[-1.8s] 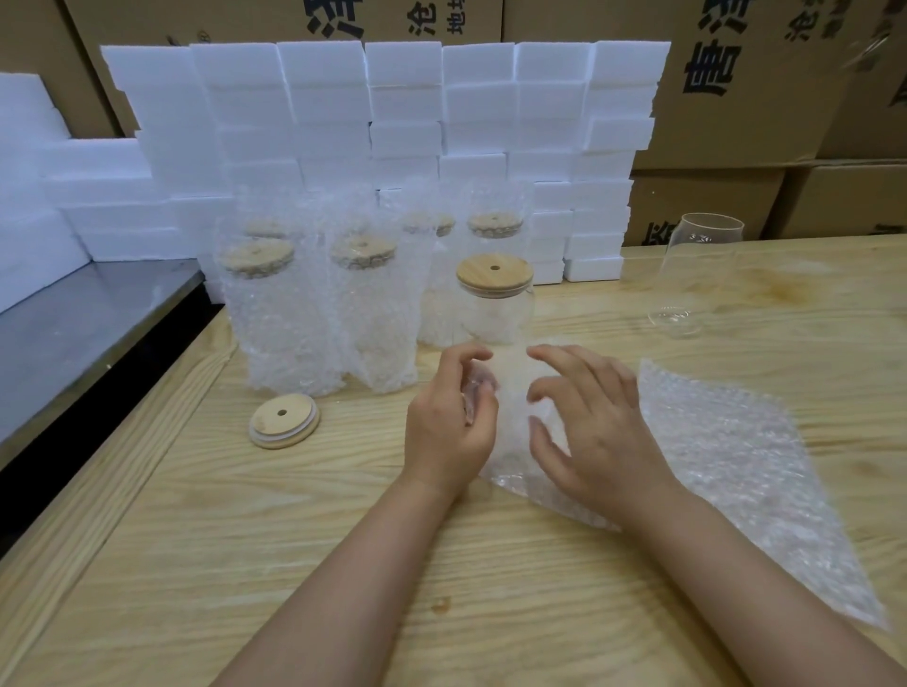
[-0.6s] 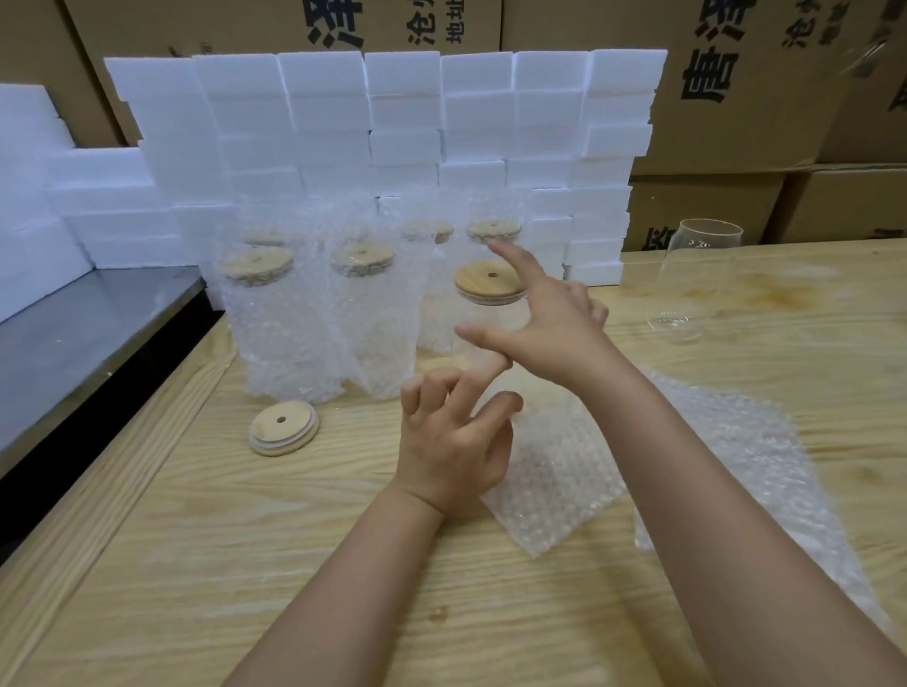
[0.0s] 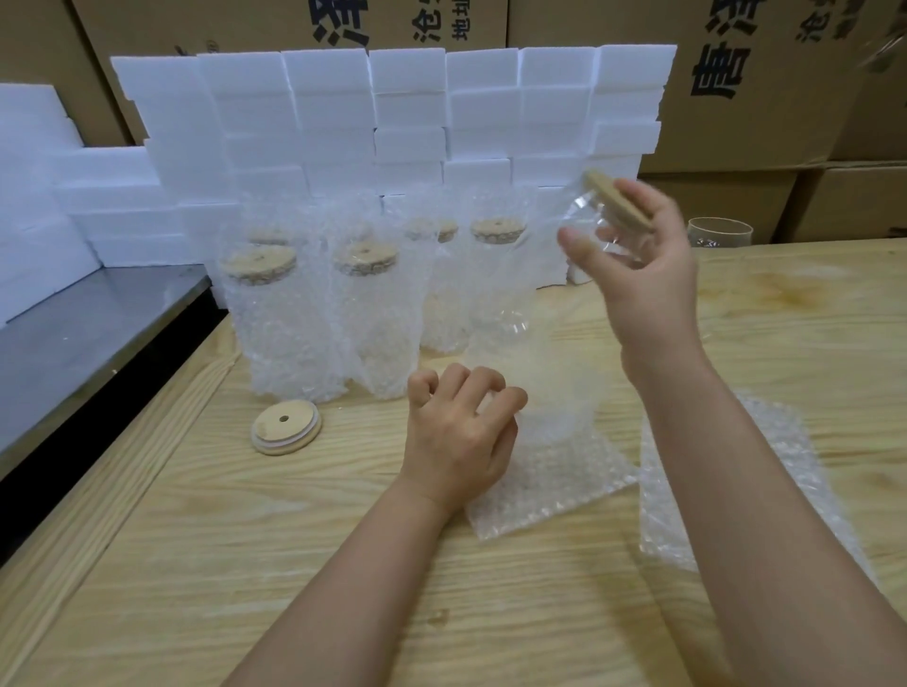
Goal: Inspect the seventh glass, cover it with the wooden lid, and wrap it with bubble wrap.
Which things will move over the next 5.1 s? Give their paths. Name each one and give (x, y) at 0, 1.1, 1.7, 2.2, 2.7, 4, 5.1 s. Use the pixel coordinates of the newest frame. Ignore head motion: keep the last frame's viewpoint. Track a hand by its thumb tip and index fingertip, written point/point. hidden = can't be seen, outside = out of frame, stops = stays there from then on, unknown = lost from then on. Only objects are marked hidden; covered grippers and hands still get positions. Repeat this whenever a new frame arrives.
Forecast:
glass with wooden lid: (561, 256) (520, 325) (541, 323) (513, 353) (514, 348) (503, 345) (457, 311)
bubble wrap bag: (541, 448) (519, 450) (522, 427) (502, 395) (505, 371) (495, 328) (454, 303)
left hand: (495, 393)/(507, 397) (525, 375)/(492, 341) (527, 416)/(499, 353) (525, 368)/(481, 314) (516, 409)/(494, 362) (490, 389)/(489, 360) (421, 369)/(435, 371)
right hand: (559, 228)/(613, 182) (492, 292)/(525, 237) (509, 283)/(541, 231) (492, 317)/(501, 265) (485, 306)/(506, 261) (491, 388)/(490, 330) (421, 324)/(491, 292)

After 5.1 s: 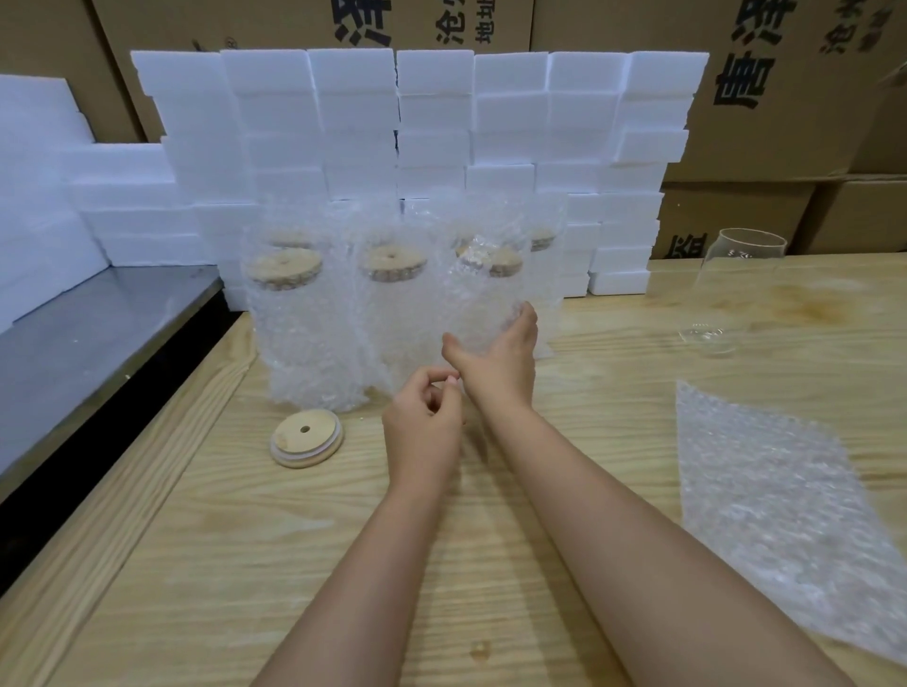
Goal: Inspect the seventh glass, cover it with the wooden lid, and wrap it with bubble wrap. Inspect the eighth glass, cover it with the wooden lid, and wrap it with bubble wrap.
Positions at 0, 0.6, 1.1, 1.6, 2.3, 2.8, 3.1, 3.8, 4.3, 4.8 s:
clear glass without lid: (730, 290) (730, 290) (730, 290) (686, 301) (571, 363) (563, 381) (551, 388) (549, 396) (570, 415) (567, 406)
left hand: (448, 380)/(464, 382) (445, 384)/(461, 381) (447, 384)/(463, 384) (448, 386)/(464, 385) (489, 373)/(485, 382) (565, 450)/(510, 339) (560, 440)/(512, 339) (533, 429)/(510, 344) (556, 444)/(530, 360) (552, 441)/(531, 345)
right hand: (446, 332)/(517, 300) (538, 321)/(622, 269) (694, 312)/(788, 304) (647, 314)/(707, 297) (522, 393)/(592, 345) (505, 422)/(574, 359) (510, 435)/(565, 354) (492, 415)/(560, 342) (568, 355)/(593, 366) (515, 375)/(581, 347)

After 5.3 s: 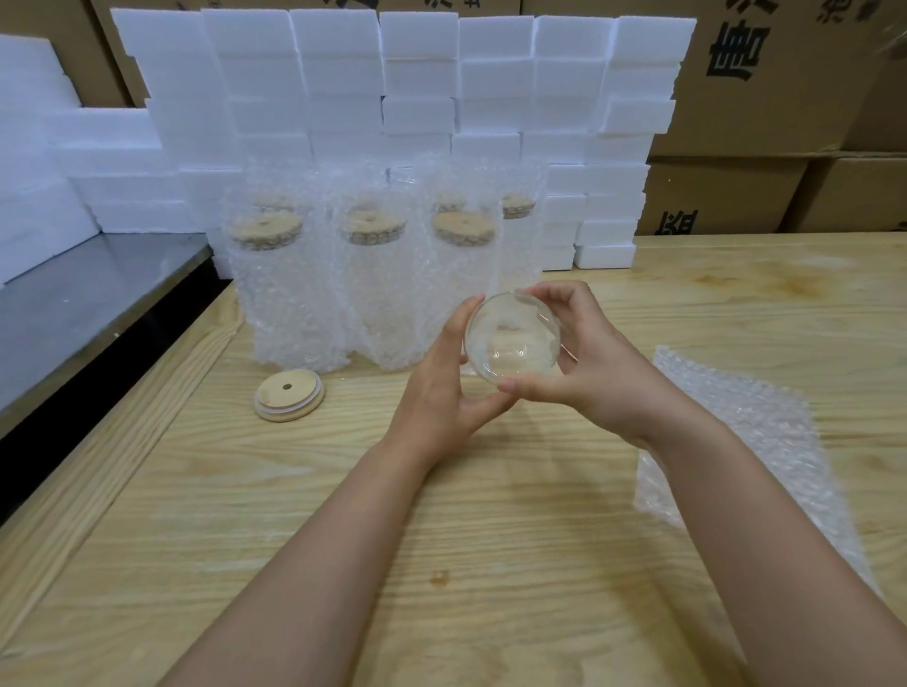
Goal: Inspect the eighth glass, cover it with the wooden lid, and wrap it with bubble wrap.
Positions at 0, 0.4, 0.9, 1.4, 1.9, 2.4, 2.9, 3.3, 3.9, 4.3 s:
clear glass without lid: (510, 343) (510, 344) (523, 357) (518, 352) (515, 342) (540, 343) (537, 357) (542, 361) (551, 359) (572, 353)
left hand: (527, 386)/(485, 293) (523, 390)/(487, 298) (531, 398)/(502, 307) (523, 391)/(493, 302) (528, 394)/(489, 294) (557, 425)/(484, 282) (549, 391)/(528, 312) (538, 354)/(532, 308) (575, 398)/(544, 306) (570, 350)/(548, 291)
right hand: (494, 387)/(519, 298) (547, 342)/(526, 303) (519, 310)/(545, 310) (485, 387)/(530, 304) (500, 411)/(527, 288) (542, 325)/(551, 297) (585, 311)/(552, 339) (573, 310)/(538, 328) (580, 311)/(557, 329) (592, 306)/(537, 329)

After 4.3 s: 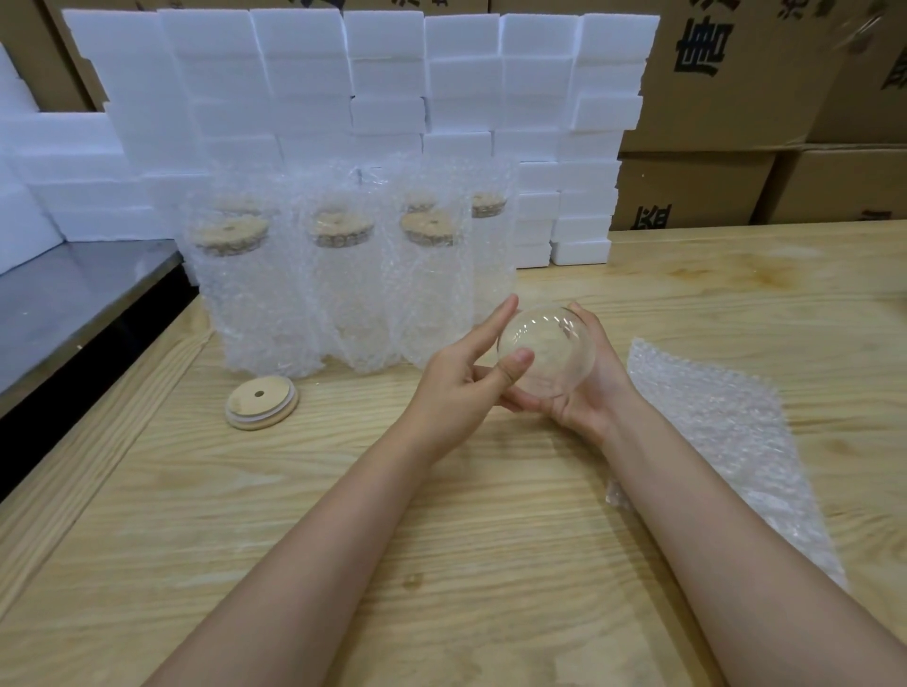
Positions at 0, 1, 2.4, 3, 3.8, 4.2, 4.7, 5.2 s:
clear glass without lid: (543, 350) (544, 345) (552, 322) (538, 302) (536, 293) (536, 296) (539, 291) (533, 285)
left hand: (539, 347)/(517, 289) (540, 350)/(519, 288) (554, 386)/(518, 313) (531, 390)/(485, 308) (534, 375)/(485, 307) (540, 381)/(484, 300) (538, 373)/(487, 300) (545, 381)/(485, 287)
right hand: (563, 303)/(509, 327) (564, 303)/(509, 315) (588, 306)/(534, 317) (591, 308)/(538, 287) (574, 299)/(516, 297) (560, 311)/(543, 278) (576, 301)/(531, 287) (571, 301)/(527, 286)

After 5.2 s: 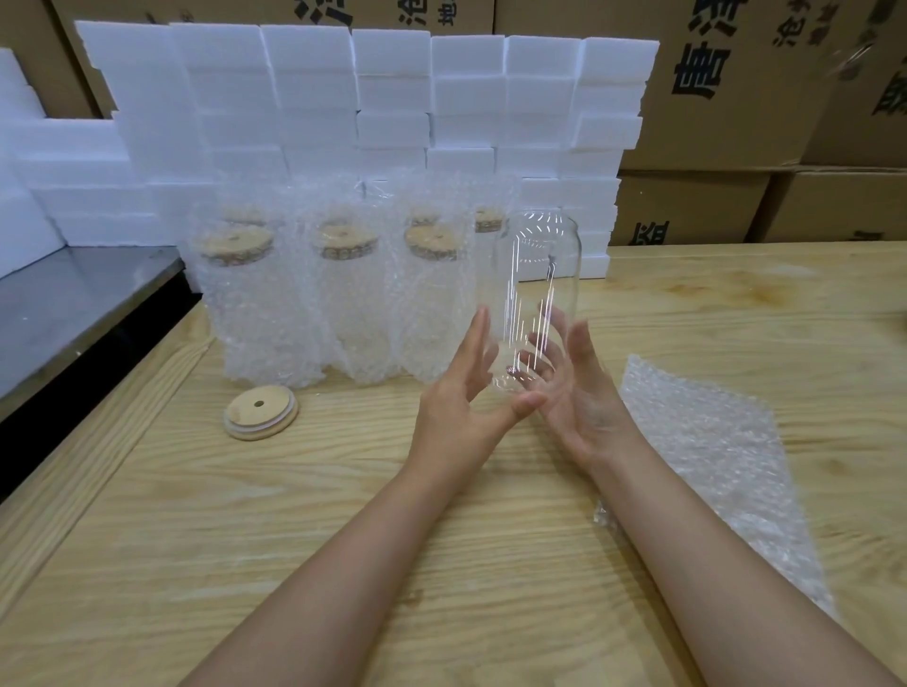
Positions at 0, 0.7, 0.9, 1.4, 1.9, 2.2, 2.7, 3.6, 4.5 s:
clear glass without lid: (536, 302) (531, 304) (531, 306) (538, 311) (535, 310) (531, 309) (537, 313) (536, 314) (517, 322)
left hand: (546, 397)/(488, 303) (531, 390)/(490, 331) (535, 389)/(483, 326) (548, 403)/(479, 320) (536, 388)/(502, 338) (538, 396)/(485, 331) (552, 400)/(488, 312) (548, 388)/(489, 323) (515, 365)/(494, 330)
right hand: (574, 319)/(529, 302) (574, 328)/(526, 313) (568, 321)/(525, 315) (547, 337)/(542, 293) (573, 318)/(519, 319) (569, 315)/(525, 308) (555, 324)/(534, 306) (580, 318)/(544, 304) (559, 313)/(515, 324)

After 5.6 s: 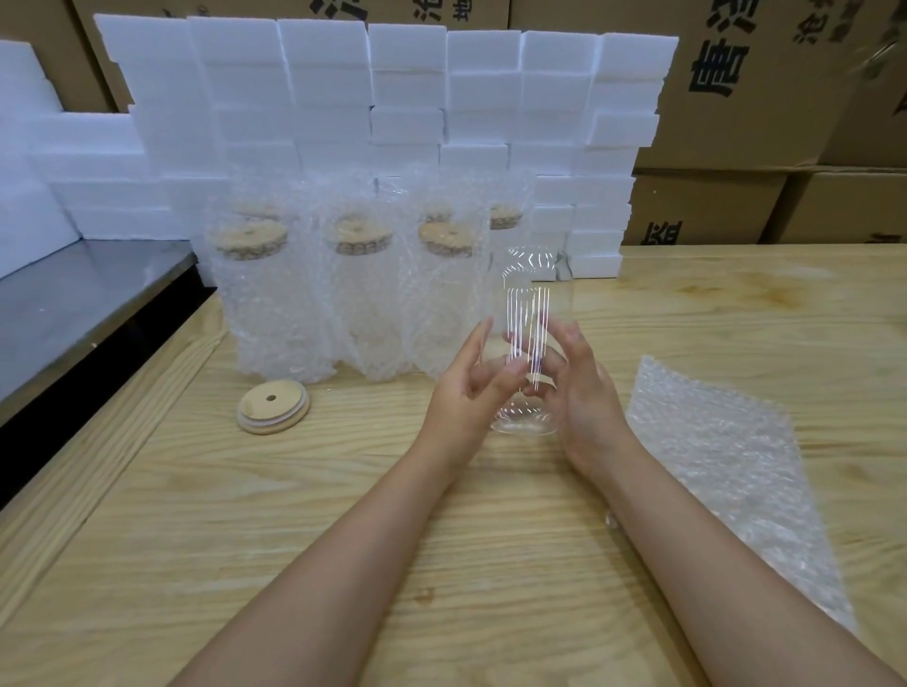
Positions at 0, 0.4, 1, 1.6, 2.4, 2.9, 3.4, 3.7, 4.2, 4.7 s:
clear glass without lid: (530, 336) (538, 338) (537, 357) (534, 361) (502, 351) (499, 348) (530, 353) (524, 364) (534, 360) (512, 346)
left hand: (523, 366)/(491, 318) (545, 390)/(489, 311) (527, 393)/(501, 309) (501, 401)/(493, 316) (528, 395)/(481, 324) (530, 391)/(491, 309) (505, 398)/(483, 320) (497, 396)/(488, 317) (500, 403)/(501, 321) (530, 399)/(487, 315)
right hand: (560, 322)/(527, 314) (535, 355)/(525, 316) (499, 415)/(525, 323) (490, 408)/(525, 321) (477, 404)/(527, 295) (476, 402)/(523, 298) (482, 409)/(531, 325) (480, 412)/(529, 330) (491, 412)/(528, 335) (492, 397)/(528, 301)

